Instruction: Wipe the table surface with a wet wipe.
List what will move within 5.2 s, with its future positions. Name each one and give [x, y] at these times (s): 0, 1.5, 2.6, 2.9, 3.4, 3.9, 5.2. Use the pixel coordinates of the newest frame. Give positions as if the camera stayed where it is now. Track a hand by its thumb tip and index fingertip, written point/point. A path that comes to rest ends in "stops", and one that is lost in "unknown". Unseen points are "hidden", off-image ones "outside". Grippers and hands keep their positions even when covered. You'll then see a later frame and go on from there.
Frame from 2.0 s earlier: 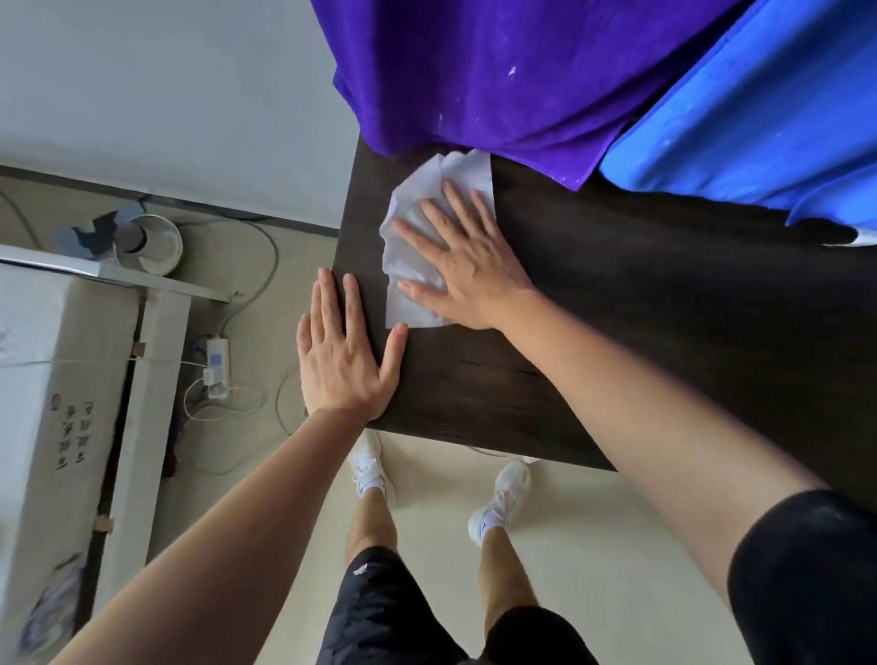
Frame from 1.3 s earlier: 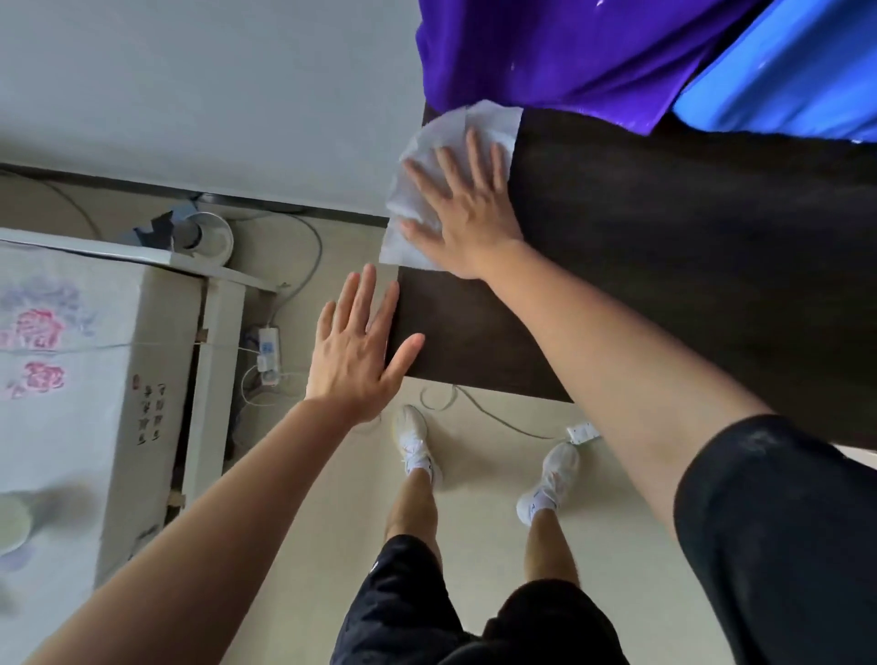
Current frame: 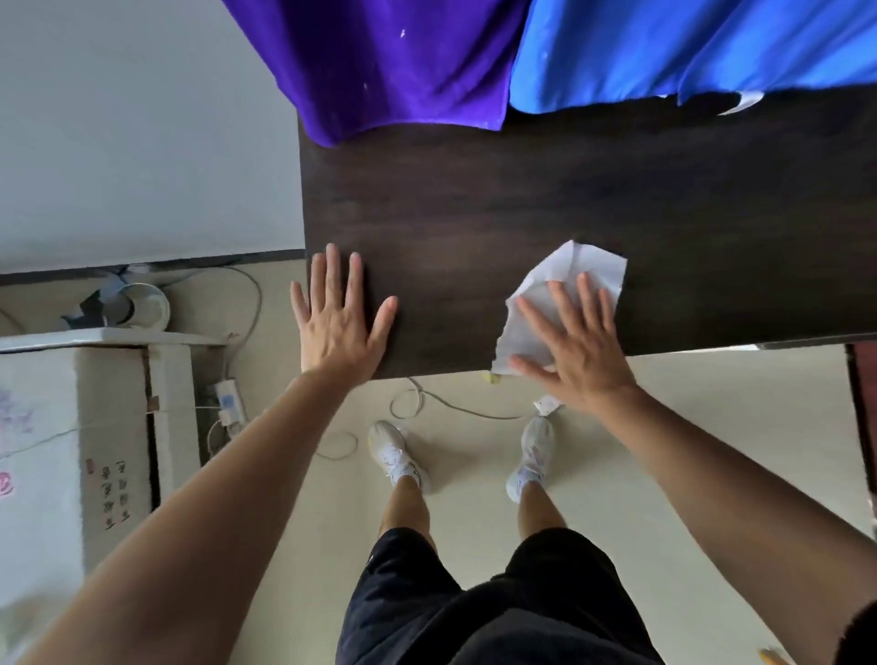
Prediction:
white wet wipe: [559, 299] [871, 237] [847, 229] outside outside outside outside
left hand: [389, 298]/[350, 259] [780, 300]/[758, 266] [825, 287]/[776, 267] outside/[874, 302] outside [856, 333]/[833, 307] [859, 337]/[836, 309]
right hand: [514, 356]/[524, 301] [821, 258]/[848, 208] [826, 273]/[816, 219] outside outside [873, 306]/[862, 268] [876, 304]/[857, 270]

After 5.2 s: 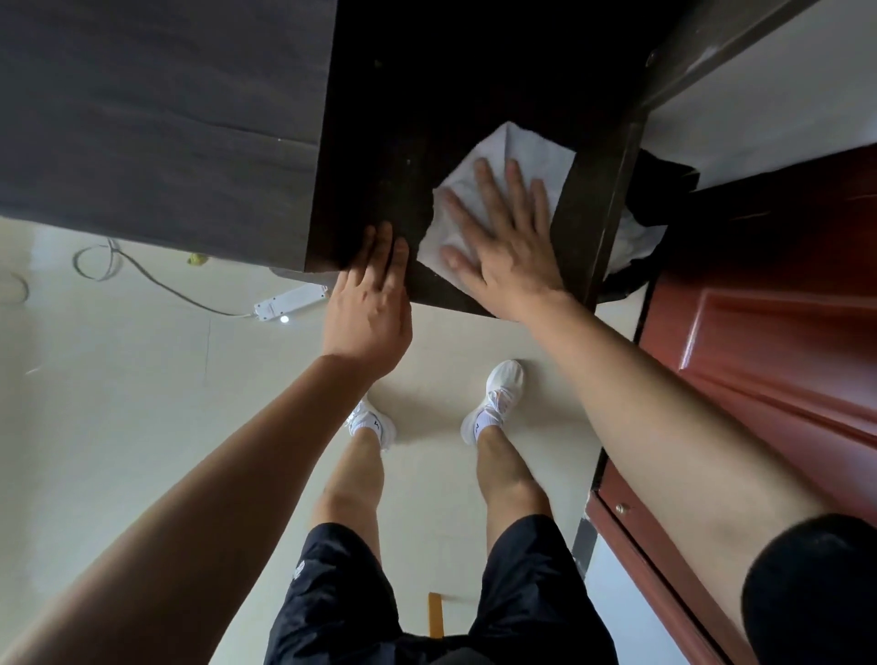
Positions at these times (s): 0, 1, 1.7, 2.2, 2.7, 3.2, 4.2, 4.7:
white wet wipe: [493, 199] [557, 231] [437, 101] [439, 183] [564, 255] [436, 118] [580, 218] [551, 262]
left hand: [396, 288]/[394, 241] [414, 295]/[399, 240] [351, 327]/[315, 273] [341, 343]/[313, 273] [333, 354]/[317, 274] [328, 358]/[314, 273] [385, 358]/[388, 287] [392, 341]/[386, 287]
right hand: [446, 249]/[451, 193] [497, 269]/[511, 213] [374, 148]/[386, 82] [383, 219]/[385, 159] [508, 286]/[519, 238] [373, 152]/[385, 87] [536, 245]/[553, 196] [503, 315]/[501, 267]

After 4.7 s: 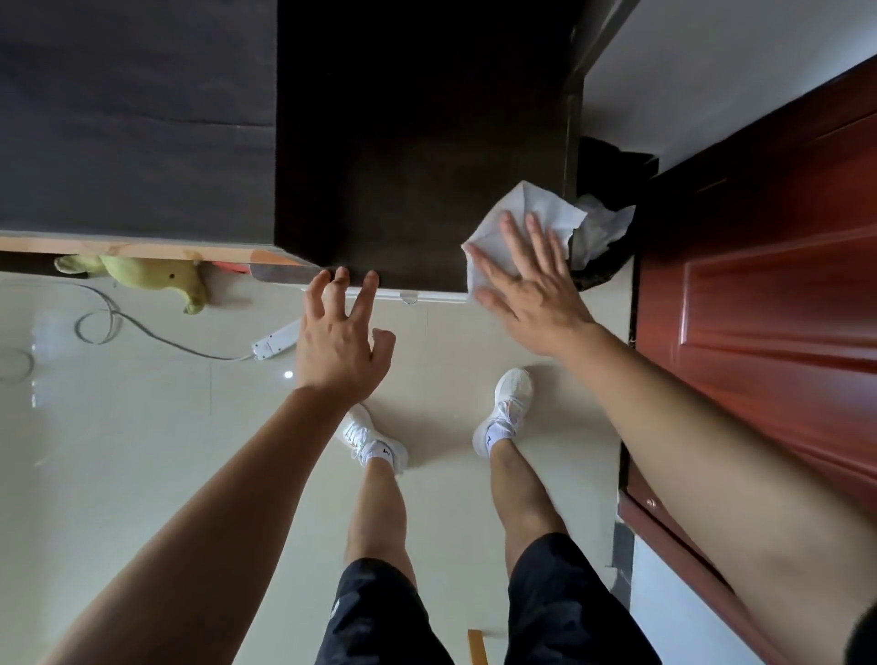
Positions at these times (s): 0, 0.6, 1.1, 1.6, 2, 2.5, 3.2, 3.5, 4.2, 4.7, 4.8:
white wet wipe: [521, 230] [535, 244] [539, 154] [492, 242] [531, 135] hidden outside outside outside outside outside
left hand: [379, 327]/[367, 279] [384, 323]/[367, 277] [391, 329]/[370, 275] [381, 321]/[368, 273] [312, 272]/[323, 169] outside [289, 26]/outside [308, 62]/outside [322, 118]/[274, 33] [305, 107]/[258, 34] [306, 105]/[257, 33]
right hand: [483, 289]/[474, 244] [490, 273]/[524, 232] [486, 179]/[523, 128] [476, 252]/[486, 251] [531, 124]/[523, 108] unknown

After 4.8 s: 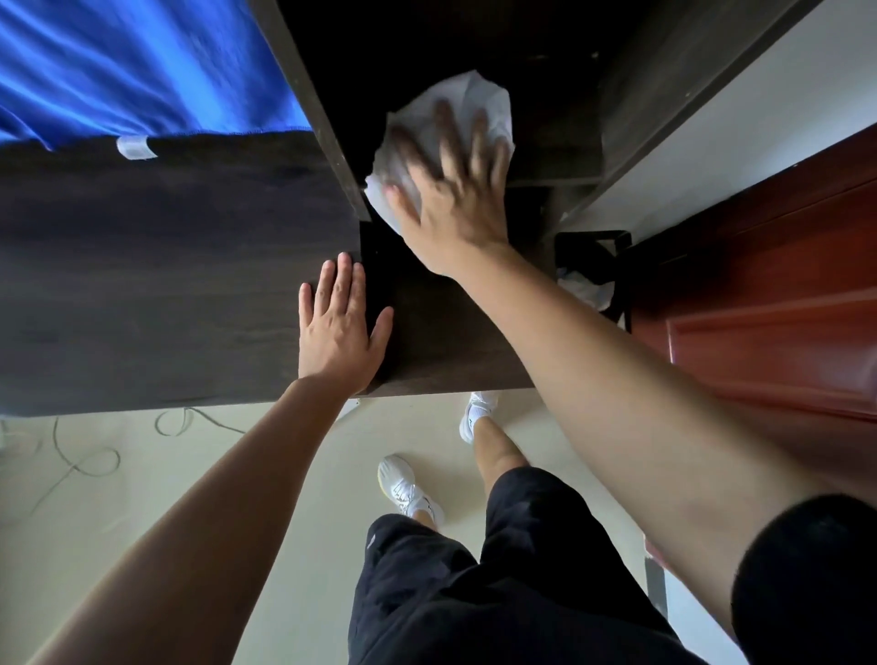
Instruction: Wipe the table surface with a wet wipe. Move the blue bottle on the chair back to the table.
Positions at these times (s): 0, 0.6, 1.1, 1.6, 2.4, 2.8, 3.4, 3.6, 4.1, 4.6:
white wet wipe: [441, 144] [425, 132] [443, 107] [528, 145] [611, 350] [650, 316] [639, 297] [639, 297] hidden hidden
left hand: [384, 308]/[350, 267] [386, 306]/[352, 265] [380, 306]/[353, 265] [379, 310]/[355, 264] [470, 376]/[461, 314] [550, 353]/[545, 299] [567, 325]/[556, 282] [665, 279]/[661, 218] outside unknown
right hand: [395, 190]/[406, 129] [392, 179]/[379, 146] [390, 146]/[402, 92] [457, 175]/[498, 115] [613, 356]/[613, 331] [649, 323]/[652, 318] [658, 278]/[692, 251] [761, 250]/[828, 217] outside unknown

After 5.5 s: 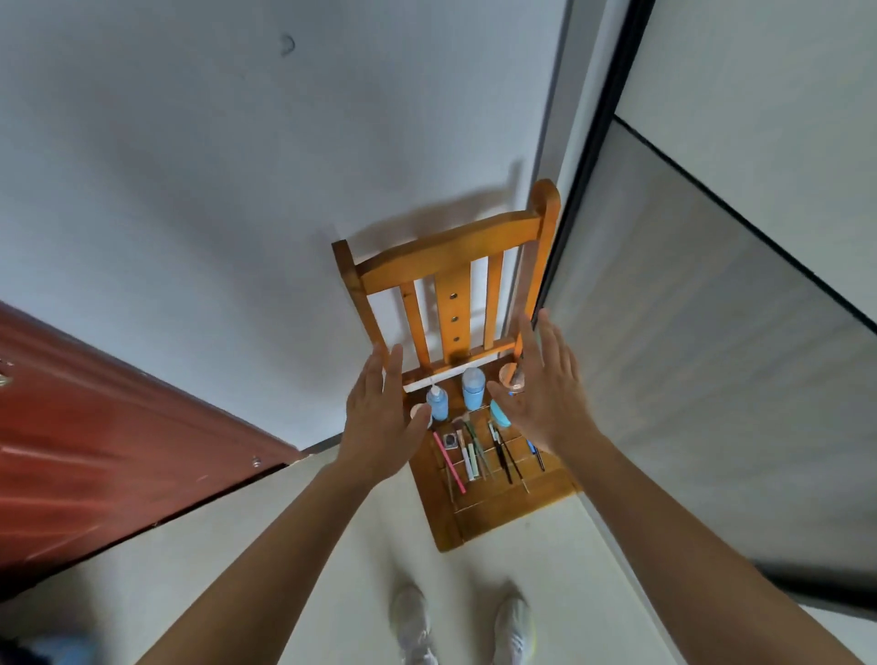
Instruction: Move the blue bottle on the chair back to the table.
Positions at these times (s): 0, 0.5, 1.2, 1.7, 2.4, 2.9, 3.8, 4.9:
blue pump bottle: [437, 402] [437, 402] [432, 392] [386, 366] outside hidden hidden hidden
blue cylindrical bottle with flat cap: [473, 388] [473, 388] [477, 383] [459, 354] outside hidden hidden hidden
left hand: [433, 396]/[400, 342] [448, 411]/[422, 383] [444, 395]/[425, 385] [404, 374]/[376, 355] outside unknown
right hand: [485, 378]/[523, 314] [462, 397]/[493, 364] [466, 393]/[483, 367] [441, 367]/[476, 328] outside unknown

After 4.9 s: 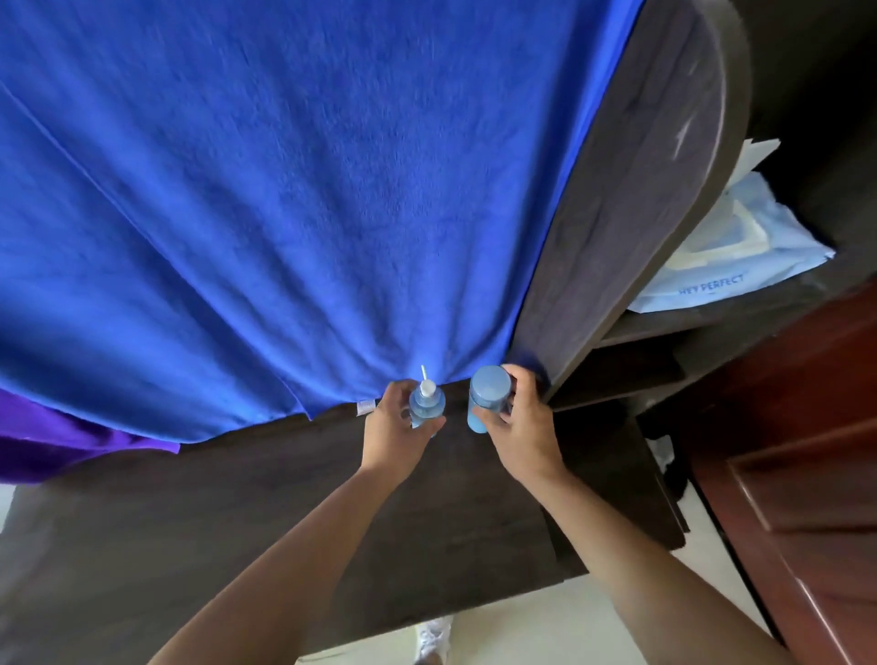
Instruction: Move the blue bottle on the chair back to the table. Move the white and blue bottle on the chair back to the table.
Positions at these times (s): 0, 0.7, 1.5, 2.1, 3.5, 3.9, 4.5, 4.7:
left hand: [442, 423]/[422, 398] [441, 419]/[409, 371] unknown

